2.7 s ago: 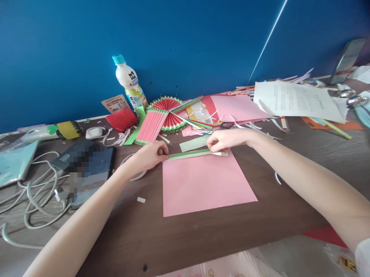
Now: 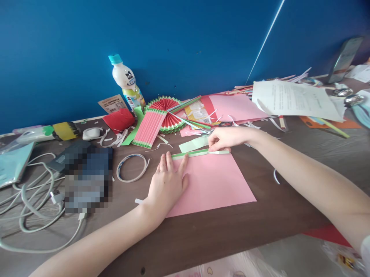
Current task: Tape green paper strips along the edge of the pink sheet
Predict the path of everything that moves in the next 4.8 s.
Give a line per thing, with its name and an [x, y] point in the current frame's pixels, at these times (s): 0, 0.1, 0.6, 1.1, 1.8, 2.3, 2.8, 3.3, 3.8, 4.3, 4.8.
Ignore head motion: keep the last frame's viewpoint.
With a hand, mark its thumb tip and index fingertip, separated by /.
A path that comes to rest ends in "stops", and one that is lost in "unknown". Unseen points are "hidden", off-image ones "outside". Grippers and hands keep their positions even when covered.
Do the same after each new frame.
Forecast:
right hand: [212, 153]/[218, 153] [212, 152]/[218, 153] [211, 151]/[217, 151] [212, 151]/[217, 152] [213, 149]/[219, 150] [214, 149]/[220, 150] [215, 149]/[222, 149] [217, 150]/[221, 150] [217, 151]/[221, 150] [217, 151]/[223, 148] [221, 149]/[227, 147]

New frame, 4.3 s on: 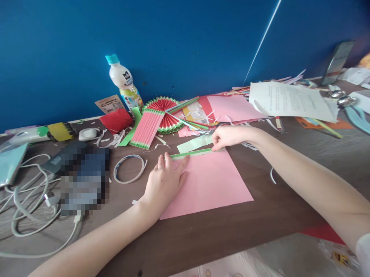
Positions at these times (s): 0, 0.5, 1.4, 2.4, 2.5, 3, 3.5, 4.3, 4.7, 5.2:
pink paper sheet: [202, 183] [202, 183] [202, 183] [202, 183] [201, 183] [196, 183] [187, 183] [189, 165] stops
narrow green paper strip: [193, 153] [192, 153] [192, 153] [191, 154] [191, 154] [187, 153] [184, 153] [178, 141] stops
wide green paper piece: [132, 127] [132, 127] [132, 127] [132, 127] [132, 127] [132, 127] [132, 127] [132, 127] [132, 125] [118, 118]
left hand: [183, 172]/[187, 156] [183, 172]/[187, 156] [184, 171]/[188, 157] [176, 167]/[185, 155] [175, 164]/[183, 155] [173, 165]/[171, 154] [169, 161]/[169, 159] [152, 134]/[158, 131] [129, 147]/[130, 139] [110, 131]/[113, 128]
right hand: [214, 152]/[221, 149] [218, 150]/[224, 148] [199, 154]/[213, 148] [203, 140]/[203, 139] [203, 142]/[202, 138] [203, 140]/[203, 137] [204, 137]/[207, 136] [210, 122]/[209, 122] [213, 115]/[212, 116] [242, 115]/[239, 116]

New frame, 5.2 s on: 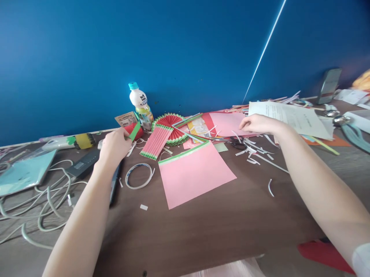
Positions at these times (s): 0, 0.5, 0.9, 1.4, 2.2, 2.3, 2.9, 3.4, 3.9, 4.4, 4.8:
wide green paper piece: [135, 132] [153, 132] [148, 126] [150, 129] [167, 141] [167, 140] [152, 126] [157, 130] [160, 132] stops
black-handled scissors: [237, 142] [233, 140] [227, 140] [223, 136] [222, 122] [227, 115] [193, 153] [192, 160] stops
left hand: [128, 142]/[131, 140] [154, 132]/[147, 135] [145, 128]/[144, 125] [155, 135]/[150, 126] [173, 148]/[167, 128] [173, 148]/[165, 127] [169, 141]/[151, 122] [174, 144]/[158, 126] [176, 146]/[161, 128] [174, 144]/[160, 129] [174, 143]/[159, 128]
right hand: [242, 131]/[239, 131] [241, 143]/[233, 140] [236, 141]/[228, 141] [225, 138]/[219, 132] [221, 121]/[222, 127] [225, 118]/[224, 122] [191, 158]/[191, 155] [188, 168]/[189, 163] stops

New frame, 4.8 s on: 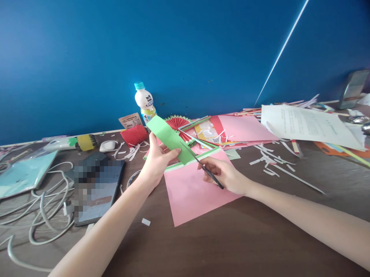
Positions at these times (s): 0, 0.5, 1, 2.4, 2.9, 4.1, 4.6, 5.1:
wide green paper piece: [171, 138] [169, 138] [173, 140] [179, 146] [184, 152] [185, 155] stops
black-handled scissors: [203, 167] [203, 167] [203, 168] [203, 169] [204, 170] [207, 173] stops
left hand: [183, 149]/[167, 131] [183, 147]/[167, 131] [188, 153]/[174, 137] [186, 147]/[187, 147] [185, 149]/[189, 150] [181, 147]/[187, 150] [189, 151]/[190, 157] [182, 144]/[186, 152]

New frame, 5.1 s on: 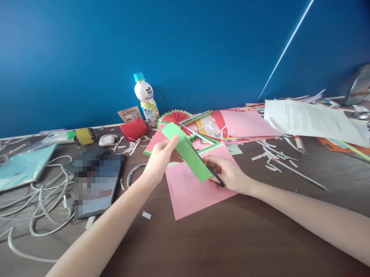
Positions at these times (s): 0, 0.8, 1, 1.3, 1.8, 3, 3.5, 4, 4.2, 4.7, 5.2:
wide green paper piece: [186, 149] [186, 150] [186, 150] [191, 155] [195, 158] [196, 161] [196, 161] stops
left hand: [183, 137]/[187, 146] [187, 141]/[189, 148] [188, 141]/[189, 148] [190, 144]/[190, 151] [193, 147]/[192, 155] [193, 148]/[195, 153] [193, 147]/[195, 152] [200, 153]/[201, 158] stops

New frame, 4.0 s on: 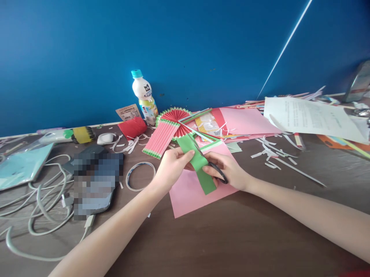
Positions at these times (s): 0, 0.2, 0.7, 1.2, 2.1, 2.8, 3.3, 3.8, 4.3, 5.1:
wide green paper piece: [198, 161] [198, 161] [198, 161] [197, 161] [148, 131] [152, 129] [156, 131] [154, 130] [158, 131] [160, 132]
left hand: [199, 151]/[200, 156] [198, 152]/[200, 157] [198, 151]/[200, 157] [198, 152]/[200, 157] [150, 128]/[142, 119] [155, 130]/[147, 120] [162, 131]/[152, 119] [159, 130]/[147, 119] [162, 133]/[151, 121] [164, 133]/[154, 120]
right hand: [202, 168]/[204, 168] [202, 168]/[204, 168] [201, 169]/[202, 168] [202, 169]/[202, 167] [203, 171]/[193, 169] [205, 162]/[199, 167] [200, 179]/[198, 173] [201, 178]/[198, 173] [200, 178]/[198, 174] [199, 179]/[201, 176]

